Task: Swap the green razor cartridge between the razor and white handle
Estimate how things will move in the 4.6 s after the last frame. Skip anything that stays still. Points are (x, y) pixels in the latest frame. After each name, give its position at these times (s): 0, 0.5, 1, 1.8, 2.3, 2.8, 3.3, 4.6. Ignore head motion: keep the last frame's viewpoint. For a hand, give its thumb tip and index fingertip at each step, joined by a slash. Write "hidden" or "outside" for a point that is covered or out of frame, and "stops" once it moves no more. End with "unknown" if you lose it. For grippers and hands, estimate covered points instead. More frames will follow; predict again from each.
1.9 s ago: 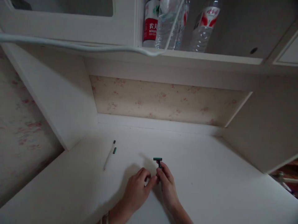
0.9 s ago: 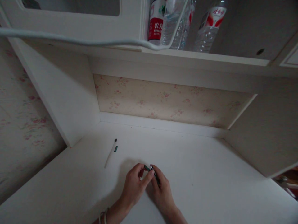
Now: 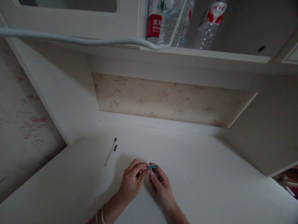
black razor handle: (155, 174) (155, 177) (155, 179) (155, 179) (154, 179) (155, 179) (156, 184) (157, 183)
right hand: (151, 172)/(148, 166) (151, 172)/(147, 171) (151, 173)/(147, 172) (150, 173)/(146, 173) (150, 173)/(146, 174) (151, 173)/(148, 176) (154, 169)/(149, 174) (156, 173)/(153, 183)

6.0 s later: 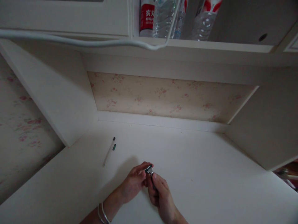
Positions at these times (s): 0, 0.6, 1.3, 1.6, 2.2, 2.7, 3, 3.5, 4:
black razor handle: (153, 182) (152, 186) (154, 190) (155, 189) (157, 189) (156, 186) (155, 184) (159, 177) (165, 163)
green razor cartridge: (148, 169) (150, 171) (150, 173) (150, 172) (146, 166) (146, 164) (145, 163) (144, 161) (143, 159)
left hand: (146, 173)/(152, 166) (146, 174)/(153, 171) (146, 178)/(154, 173) (147, 177)/(154, 171) (143, 170)/(149, 164) (142, 165)/(148, 164) (141, 163)/(148, 162) (139, 161)/(148, 163) (138, 159)/(147, 160)
right hand: (153, 173)/(151, 187) (154, 173)/(149, 192) (153, 176)/(152, 195) (153, 174)/(153, 193) (155, 175)/(155, 193) (155, 174)/(153, 191) (154, 173)/(151, 188) (160, 166)/(152, 168) (160, 163)/(160, 164)

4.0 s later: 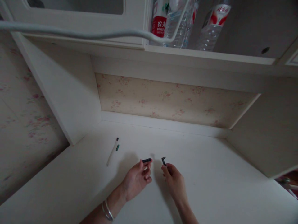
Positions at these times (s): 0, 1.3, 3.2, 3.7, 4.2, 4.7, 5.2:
black razor handle: (166, 166) (159, 176) (150, 171) (153, 169) stops
green razor cartridge: (147, 161) (153, 171) (148, 165) (145, 163) (142, 161) (142, 159) (141, 157)
white toothbrush: (112, 152) (112, 152) (112, 152) (115, 153) (118, 154) (158, 164) (152, 175)
left hand: (142, 160)/(151, 161) (151, 179)/(151, 166) (144, 167)/(146, 163) unknown
right hand: (163, 166)/(162, 166) (155, 169)/(154, 175) (137, 172)/(132, 174) unknown

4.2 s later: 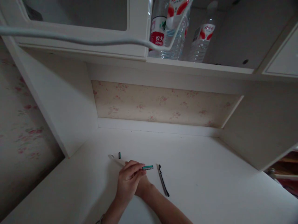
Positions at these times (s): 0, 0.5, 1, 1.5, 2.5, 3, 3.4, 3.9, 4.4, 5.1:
white toothbrush: (119, 163) (161, 168) (157, 180) (160, 177) (160, 176) (158, 178) (159, 177) stops
right hand: (129, 177)/(123, 175) (164, 173)/(161, 173) (160, 185)/(156, 191) (160, 182)/(157, 187) stops

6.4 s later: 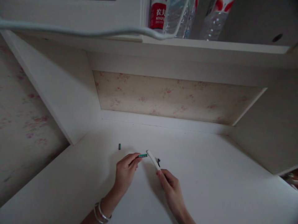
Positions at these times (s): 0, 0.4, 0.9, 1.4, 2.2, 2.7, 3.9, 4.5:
green razor cartridge: (142, 156) (143, 156) (143, 155) (143, 156) (146, 159) (155, 169) stops
white toothbrush: (157, 167) (154, 170) (157, 167) (154, 170) (164, 168) (170, 174) stops
left hand: (140, 158)/(141, 156) (140, 158)/(142, 156) (140, 158)/(141, 155) (140, 158)/(141, 156) (143, 162)/(144, 159) (152, 170)/(155, 169) (153, 173)/(154, 170) (152, 173)/(153, 171)
right hand: (158, 172)/(155, 179) (157, 173)/(155, 180) (158, 172)/(155, 179) (156, 174)/(154, 181) (158, 173)/(155, 169) stops

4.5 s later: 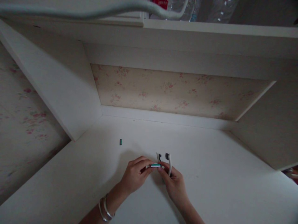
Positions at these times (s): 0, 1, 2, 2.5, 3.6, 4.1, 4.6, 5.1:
green razor cartridge: (156, 166) (150, 158) (145, 154) stops
white toothbrush: (170, 171) (167, 167) (155, 166) (154, 167) (155, 167) (154, 167) (152, 170) (157, 167)
left hand: (154, 168)/(155, 166) (148, 162)/(151, 157) (143, 157)/(146, 152) stops
right hand: (159, 168)/(156, 165) (161, 168)/(157, 163) (156, 170)/(153, 178) (155, 171)/(153, 181) (156, 169)/(154, 179) (156, 170)/(155, 179) (155, 171)/(154, 181) (158, 170)/(156, 180)

